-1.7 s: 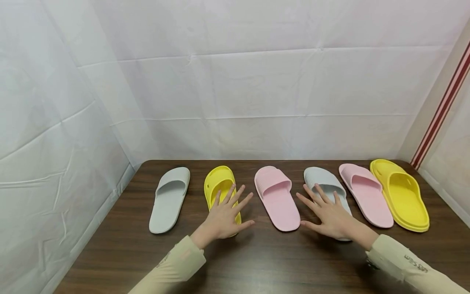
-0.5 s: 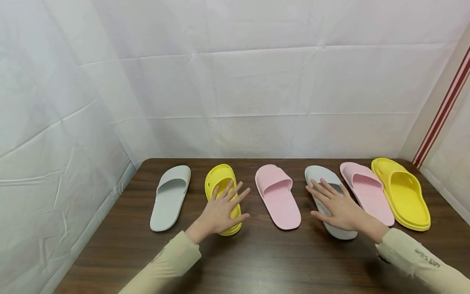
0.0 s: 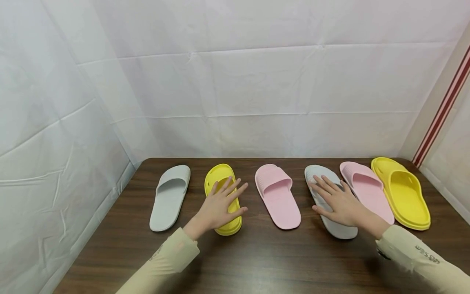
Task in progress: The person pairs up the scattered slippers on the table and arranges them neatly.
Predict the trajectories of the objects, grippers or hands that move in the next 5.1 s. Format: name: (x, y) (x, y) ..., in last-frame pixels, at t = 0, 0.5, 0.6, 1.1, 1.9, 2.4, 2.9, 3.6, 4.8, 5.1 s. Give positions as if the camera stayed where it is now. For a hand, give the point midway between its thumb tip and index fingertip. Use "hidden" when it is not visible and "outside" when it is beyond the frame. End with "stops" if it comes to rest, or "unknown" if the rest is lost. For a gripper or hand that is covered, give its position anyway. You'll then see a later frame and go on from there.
left hand: (243, 193) (238, 187) (237, 185) (227, 179) (210, 173) (197, 173) (188, 172) (182, 175) (178, 180) (177, 181)
right hand: (303, 193) (306, 186) (308, 184) (309, 178) (306, 175) (305, 174) (306, 175) (307, 175) (307, 180) (307, 181)

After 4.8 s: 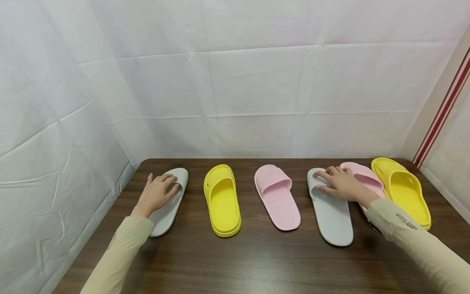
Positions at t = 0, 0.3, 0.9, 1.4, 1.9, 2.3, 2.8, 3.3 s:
light gray slipper: (167, 203) (166, 205) (163, 208) (161, 211) (160, 214) (159, 217) (157, 217) (153, 214)
light gray slipper: (330, 207) (331, 207) (325, 204) (320, 202) (297, 203) (280, 206) (256, 208) (238, 208)
left hand: (177, 181) (176, 182) (173, 185) (172, 188) (172, 191) (171, 194) (168, 192) (163, 189)
right hand: (306, 180) (307, 181) (305, 178) (302, 174) (284, 174) (269, 176) (249, 178) (231, 179)

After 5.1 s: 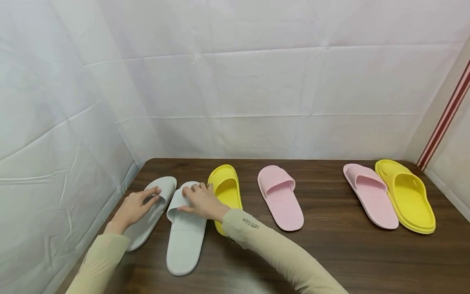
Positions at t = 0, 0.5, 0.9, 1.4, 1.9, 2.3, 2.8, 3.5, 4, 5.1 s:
light gray slipper: (150, 214) (149, 215) (149, 215) (149, 214) (150, 213) (150, 213) (150, 213) (153, 210) (156, 208) (158, 204)
light gray slipper: (187, 228) (189, 232) (189, 233) (189, 232) (189, 232) (189, 232) (188, 231) (187, 219) (188, 213) (190, 207)
left hand: (159, 191) (159, 193) (157, 195) (149, 216) (150, 225) (147, 230) (145, 233) (148, 230) (153, 226) (158, 222)
right hand: (180, 201) (182, 203) (183, 211) (180, 240) (182, 255) (182, 260) (183, 260) (181, 244) (180, 237) (182, 230)

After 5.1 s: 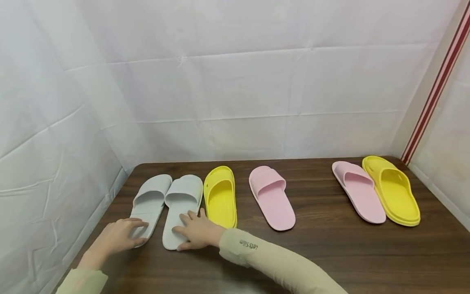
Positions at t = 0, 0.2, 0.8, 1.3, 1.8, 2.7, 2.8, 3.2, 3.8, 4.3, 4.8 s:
left hand: (149, 228) (149, 228) (148, 228) (150, 224) (159, 215) (189, 206) (191, 206) (205, 202) (227, 193) (233, 189) (231, 182)
right hand: (174, 234) (174, 234) (176, 234) (185, 235) (194, 231) (217, 221) (219, 220) (233, 210) (258, 200) (277, 192) (298, 179)

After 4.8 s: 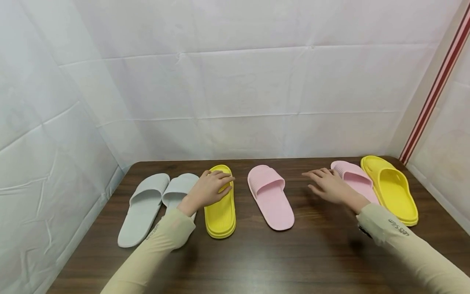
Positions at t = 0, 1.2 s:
right hand: (297, 179) (349, 164)

